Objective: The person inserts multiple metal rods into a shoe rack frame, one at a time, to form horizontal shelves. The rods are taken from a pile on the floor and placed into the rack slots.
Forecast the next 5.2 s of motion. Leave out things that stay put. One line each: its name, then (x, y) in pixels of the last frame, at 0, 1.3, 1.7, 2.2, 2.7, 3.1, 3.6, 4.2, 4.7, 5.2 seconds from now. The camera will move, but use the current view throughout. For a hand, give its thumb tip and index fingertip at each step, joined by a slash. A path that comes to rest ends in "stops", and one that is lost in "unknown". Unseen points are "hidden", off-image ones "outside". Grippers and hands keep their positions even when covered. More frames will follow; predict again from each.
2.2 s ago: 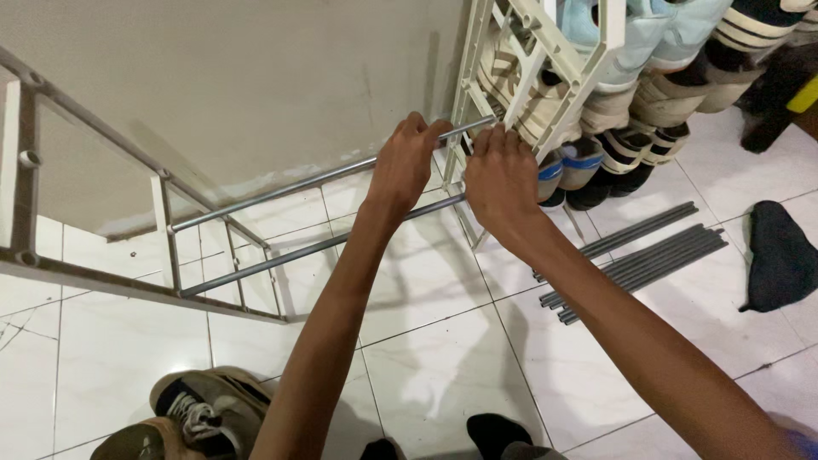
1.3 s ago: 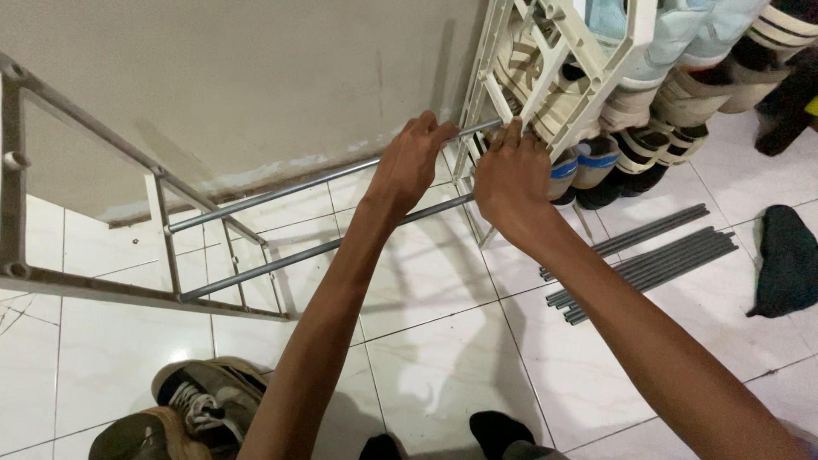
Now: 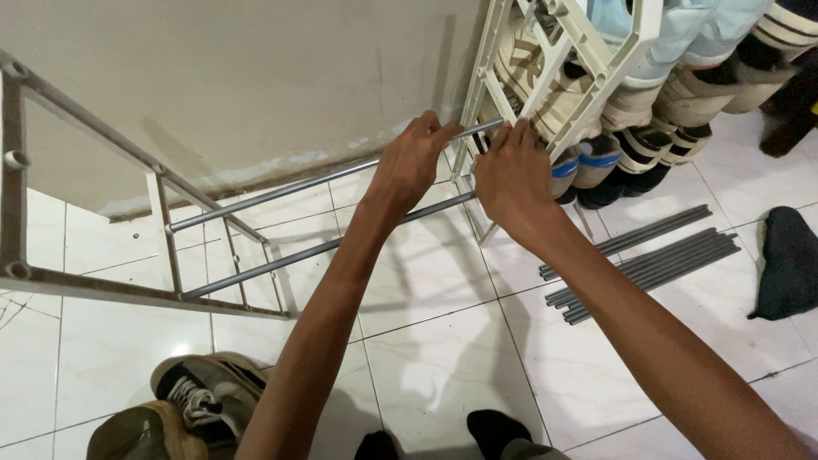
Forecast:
left hand: (438, 140)/(459, 128) (432, 146)/(460, 127) (444, 144)/(464, 126) (515, 123)/(508, 119) (519, 122)/(509, 122) (519, 119)/(508, 118) (498, 129)/(498, 117) (484, 128)/(475, 131) (463, 144)/(462, 121) (455, 141)/(450, 132)
right hand: (478, 162)/(509, 128) (499, 173)/(522, 116) (506, 169)/(524, 115) (511, 166)/(525, 119) (516, 171)/(525, 122) (517, 168)/(523, 118) (514, 169)/(528, 121) (515, 168)/(526, 118) (517, 161)/(528, 111) (471, 148)/(469, 121)

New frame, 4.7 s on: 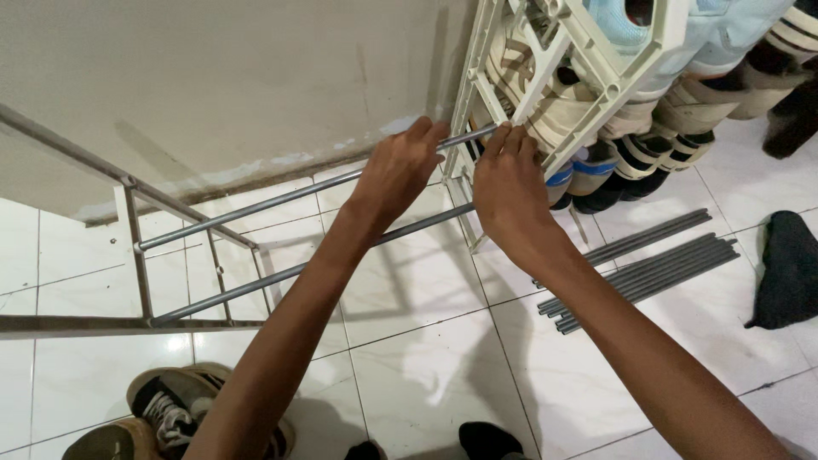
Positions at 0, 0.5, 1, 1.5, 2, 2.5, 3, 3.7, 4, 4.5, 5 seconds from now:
left hand: (444, 158)/(443, 134) (435, 156)/(430, 146) (422, 162)/(422, 150) (358, 182)/(353, 167) (360, 182)/(355, 172) (359, 180)/(347, 170) (362, 181)/(367, 160) (386, 168)/(384, 163) (387, 161)/(387, 156) (386, 163)/(391, 163) (386, 173)/(383, 158)
right hand: (501, 175)/(512, 123) (451, 162)/(449, 134) (431, 169)/(438, 146) (372, 185)/(371, 164) (369, 175)/(374, 175) (363, 174)/(366, 165) (417, 151)/(442, 129) (480, 155)/(500, 122) (487, 159)/(493, 119) (476, 157)/(490, 125) (468, 153)/(491, 126)

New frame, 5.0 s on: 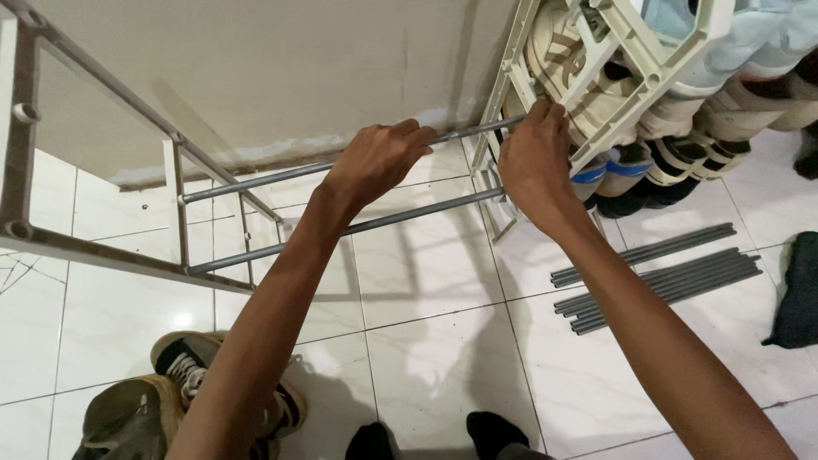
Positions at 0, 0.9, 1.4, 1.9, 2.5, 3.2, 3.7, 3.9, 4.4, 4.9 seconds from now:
gray metal rod: (642, 248) (642, 248) (642, 248) (642, 248) (642, 248) (642, 248) (642, 248) (642, 248) (665, 251) (658, 253)
left hand: (429, 152)/(428, 138) (377, 171)/(372, 151) (368, 171)/(360, 158) (366, 171)/(359, 167) (464, 142)/(450, 148) (672, 244)/(666, 234) (606, 264)/(608, 250) (592, 272)/(598, 259) (575, 264)/(579, 259) (565, 267)/(570, 262)
right hand: (510, 140)/(535, 115) (437, 153)/(448, 135) (390, 159)/(406, 150) (384, 153)/(404, 157) (491, 135)/(488, 128) (681, 240)/(692, 255) (674, 292)/(688, 299) (667, 300)/(677, 297) (654, 270)/(643, 250) (634, 273)/(618, 253)

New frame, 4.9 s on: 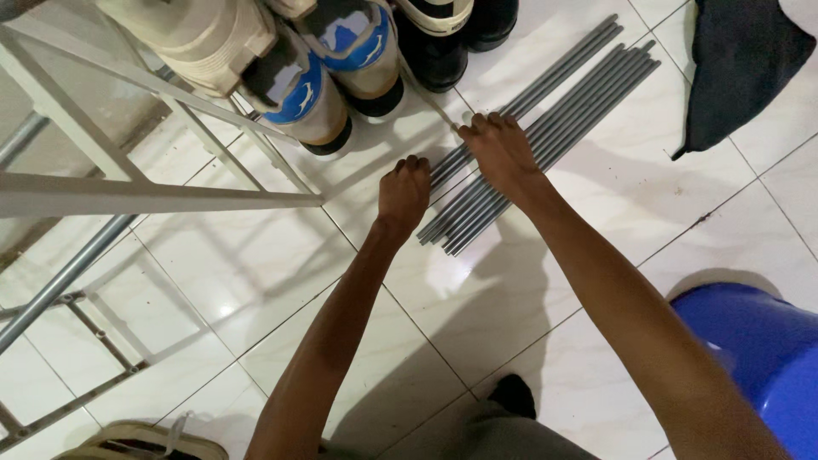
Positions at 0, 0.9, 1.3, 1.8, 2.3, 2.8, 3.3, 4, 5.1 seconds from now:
gray metal rod: (515, 107) (463, 121) (425, 165) (251, 196) outside outside outside outside outside
left hand: (418, 181)/(421, 172) (383, 172)/(387, 160) (342, 216)/(340, 195) (121, 263)/(112, 244) outside outside outside outside outside
right hand: (492, 150)/(466, 134) (433, 149)/(422, 140) (371, 212)/(373, 183) (188, 242)/(171, 220) outside outside outside outside outside

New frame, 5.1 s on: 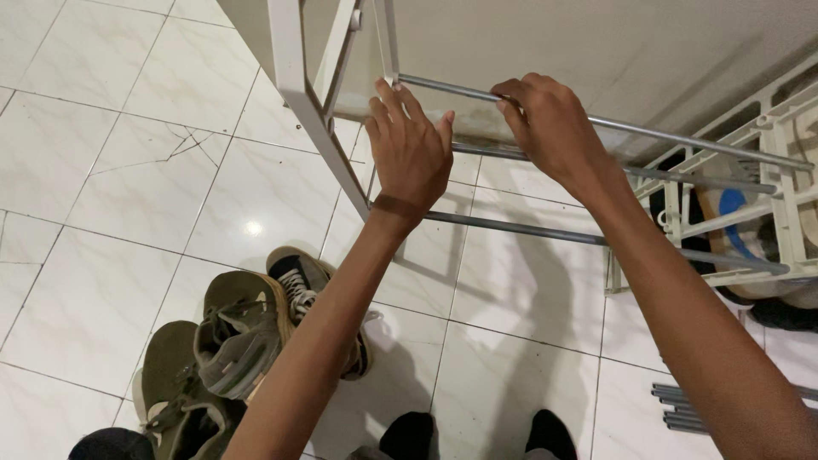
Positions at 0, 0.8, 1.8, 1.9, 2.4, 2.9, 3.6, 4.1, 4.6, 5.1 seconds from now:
gray metal rod: (601, 121) (610, 103) (593, 100) (594, 100) (587, 102) (581, 95) (586, 94) (585, 99) stops
left hand: (448, 115)/(398, 87) (442, 127)/(426, 140) (450, 119)/(422, 130) (455, 119)/(423, 129) (489, 156)/(431, 123) (486, 154)/(437, 130) (487, 152)/(427, 131) (490, 158)/(435, 134) (494, 155)/(434, 133) (529, 122)/(506, 82)
right hand: (501, 106)/(498, 95) (497, 96)/(497, 91) (488, 89)/(492, 102) (487, 88)/(489, 91) (478, 95)/(484, 84) (471, 89)/(474, 86) (460, 94)/(473, 89) (461, 89)/(472, 99) (464, 83)/(474, 97) (550, 89)/(557, 98)

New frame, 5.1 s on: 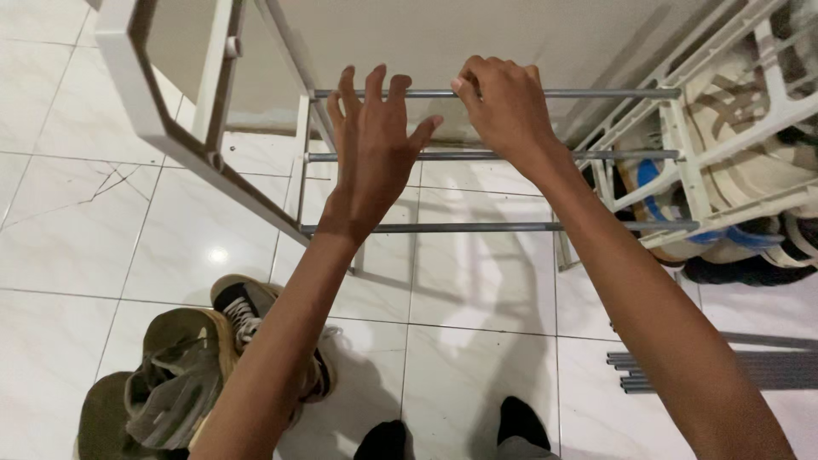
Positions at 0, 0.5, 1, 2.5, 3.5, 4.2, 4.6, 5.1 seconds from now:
gray metal rod: (496, 93) (482, 87) (473, 84) stops
left hand: (437, 121)/(405, 83) (507, 119)/(528, 89) (524, 104)/(555, 76) (552, 91)/(556, 82) stops
right hand: (455, 84)/(466, 92) (590, 107)/(642, 72) (616, 116)/(668, 88) (664, 113)/(664, 92) (668, 112)/(670, 98) (669, 113)/(672, 103) stops

